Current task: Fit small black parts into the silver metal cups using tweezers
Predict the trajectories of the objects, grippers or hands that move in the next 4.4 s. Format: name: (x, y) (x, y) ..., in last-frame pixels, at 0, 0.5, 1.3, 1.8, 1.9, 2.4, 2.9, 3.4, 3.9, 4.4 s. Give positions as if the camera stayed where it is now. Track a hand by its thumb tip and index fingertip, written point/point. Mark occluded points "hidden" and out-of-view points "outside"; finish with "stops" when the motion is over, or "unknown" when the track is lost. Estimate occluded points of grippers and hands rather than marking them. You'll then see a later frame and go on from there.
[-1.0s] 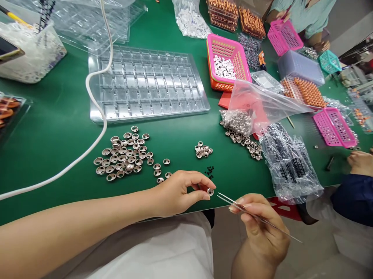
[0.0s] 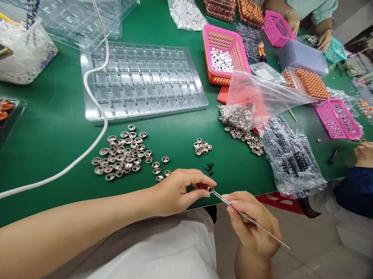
metal tweezers: (249, 219) (250, 221) (248, 223) (248, 224) (247, 225) (245, 230) (265, 234) (233, 229) (228, 232) (227, 235)
small silver metal cup: (210, 189) (211, 189) (210, 189) (210, 188) (210, 188) (210, 188) (211, 191) (212, 199) (211, 203) (211, 204)
left hand: (209, 192)/(217, 189) (209, 193)/(218, 188) (209, 192)/(214, 188) (209, 192)/(214, 187) (209, 192)/(214, 187) (209, 192)/(214, 187) (211, 197)/(215, 192) (212, 204)/(217, 201) (211, 206)/(218, 205) (211, 205)/(218, 206)
right hand: (231, 209)/(232, 207) (229, 209)/(231, 207) (229, 209)/(231, 206) (228, 208)/(230, 206) (227, 209)/(228, 208) (227, 211)/(227, 210) (246, 211)/(240, 206) (220, 208)/(214, 206) (221, 217)/(211, 211) (224, 222)/(211, 211)

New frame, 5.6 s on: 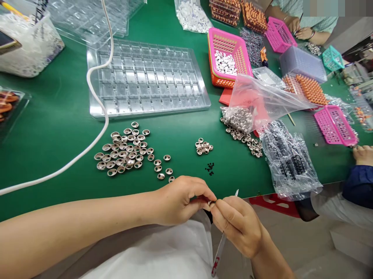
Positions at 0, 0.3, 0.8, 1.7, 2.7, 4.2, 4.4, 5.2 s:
metal tweezers: (224, 235) (226, 237) (225, 235) (241, 226) (260, 220) (242, 227) (242, 227) (260, 245)
small silver metal cup: (210, 204) (212, 203) (210, 203) (212, 195) (211, 188) (211, 189) (210, 188) (212, 191)
left hand: (208, 203)/(216, 207) (210, 204)/(217, 207) (209, 205)/(215, 206) (214, 202)/(215, 197) (211, 194)/(213, 188) (210, 192)/(214, 188) (210, 191)/(213, 187) (211, 196)/(215, 191)
right hand: (222, 222)/(207, 213) (227, 224)/(211, 212) (221, 220)/(209, 212) (222, 203)/(224, 198) (246, 217)/(246, 211) (226, 213)/(227, 210) (226, 212)/(227, 210) (242, 210)/(238, 205)

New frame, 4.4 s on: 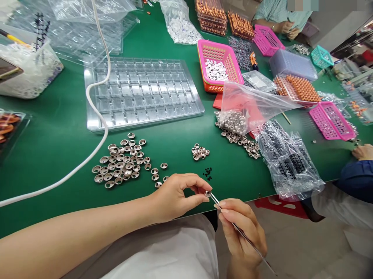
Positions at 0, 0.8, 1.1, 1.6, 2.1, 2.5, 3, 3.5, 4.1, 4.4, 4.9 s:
metal tweezers: (241, 232) (259, 250) (235, 241) (232, 243) (230, 244) (228, 238) (258, 202) (259, 197) (268, 200) (267, 200) (252, 189)
small silver metal cup: (208, 193) (209, 196) (211, 205) (210, 213) (210, 214) (210, 204) (209, 194) (201, 188) hidden hidden hidden
left hand: (207, 197)/(211, 192) (209, 201)/(213, 196) (211, 209)/(216, 206) (210, 216)/(218, 217) (208, 215)/(217, 219) (209, 206)/(214, 206) (210, 202)/(211, 194) (202, 192)/(205, 189) (183, 169)/(181, 171) (194, 158)/(193, 161) (201, 182)/(203, 183)
right hand: (225, 217)/(225, 215) (241, 214)/(235, 209) (217, 213)/(213, 211) (220, 227)/(208, 224) (219, 229)/(206, 230) (216, 216)/(210, 212) (240, 199)/(245, 189) (250, 192)/(243, 184) (262, 196)/(250, 187) (269, 199)/(255, 188) (243, 188)/(243, 185)

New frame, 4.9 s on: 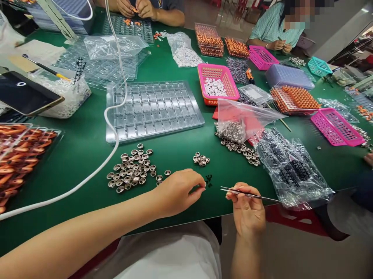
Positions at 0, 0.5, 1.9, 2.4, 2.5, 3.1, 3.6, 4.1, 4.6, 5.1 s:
metal tweezers: (249, 195) (240, 194) (236, 197) (234, 197) (234, 197) (236, 198) (235, 198) (235, 200) (239, 212) (238, 214)
small silver metal cup: hidden (200, 180) (199, 178) (199, 178) (199, 178) (199, 178) (200, 178) (200, 181) (203, 190) (203, 191)
tiny black part: hidden hidden hidden hidden hidden hidden (208, 183) (207, 183) (204, 189) (203, 191)
left hand: (201, 188)/(203, 189) (199, 183)/(207, 179) (197, 178)/(206, 176) (197, 179)/(206, 176) (197, 179)/(206, 176) (197, 179)/(206, 177) (198, 180)/(205, 177) (200, 183)/(205, 180) (203, 193)/(211, 190) (202, 194)/(212, 192)
right hand: (241, 194)/(241, 191) (226, 192)/(228, 187) (223, 193)/(223, 190) (221, 193)/(222, 189) (221, 194)/(222, 190) (222, 194)/(224, 190) (221, 193)/(222, 190) (222, 194)/(223, 191) (223, 204)/(226, 201) (221, 206)/(222, 202)

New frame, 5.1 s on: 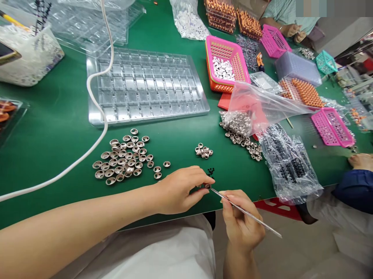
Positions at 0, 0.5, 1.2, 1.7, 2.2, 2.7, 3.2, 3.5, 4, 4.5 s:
metal tweezers: (245, 212) (240, 219) (234, 226) (256, 230) (240, 231) (226, 232) (224, 231) (224, 236) (224, 240) (227, 242)
small silver metal cup: (207, 186) (208, 186) (209, 186) (209, 186) (211, 194) (212, 198) (211, 203) (212, 205) stops
tiny black part: (209, 187) (209, 187) (213, 186) (210, 186) (213, 194) (213, 198) hidden hidden hidden hidden
left hand: (207, 190)/(217, 187) (208, 190)/(217, 186) (208, 188)/(214, 186) (210, 189)/(214, 187) (212, 197)/(218, 195) (212, 199)/(218, 198) (212, 204)/(220, 204) (212, 206)/(221, 206) (212, 207)/(220, 210) (214, 209)/(221, 210)
right hand: (224, 202)/(228, 199) (220, 203)/(225, 202) (216, 204)/(220, 203) (229, 210)/(235, 206) unknown

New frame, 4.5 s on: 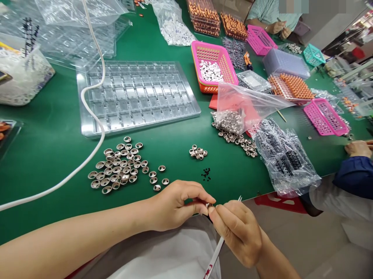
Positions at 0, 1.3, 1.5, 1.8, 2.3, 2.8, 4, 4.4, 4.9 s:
metal tweezers: (223, 239) (223, 237) (223, 237) (222, 238) (227, 235) (230, 235) (222, 236) (222, 238) (221, 240)
right hand: (224, 231)/(208, 215) (224, 227)/(208, 218) (224, 229)/(208, 218) (224, 231)/(208, 219) (220, 213)/(212, 209) (218, 209)/(217, 208) (221, 224)/(207, 217) (222, 228)/(208, 217) (221, 229)/(206, 218)

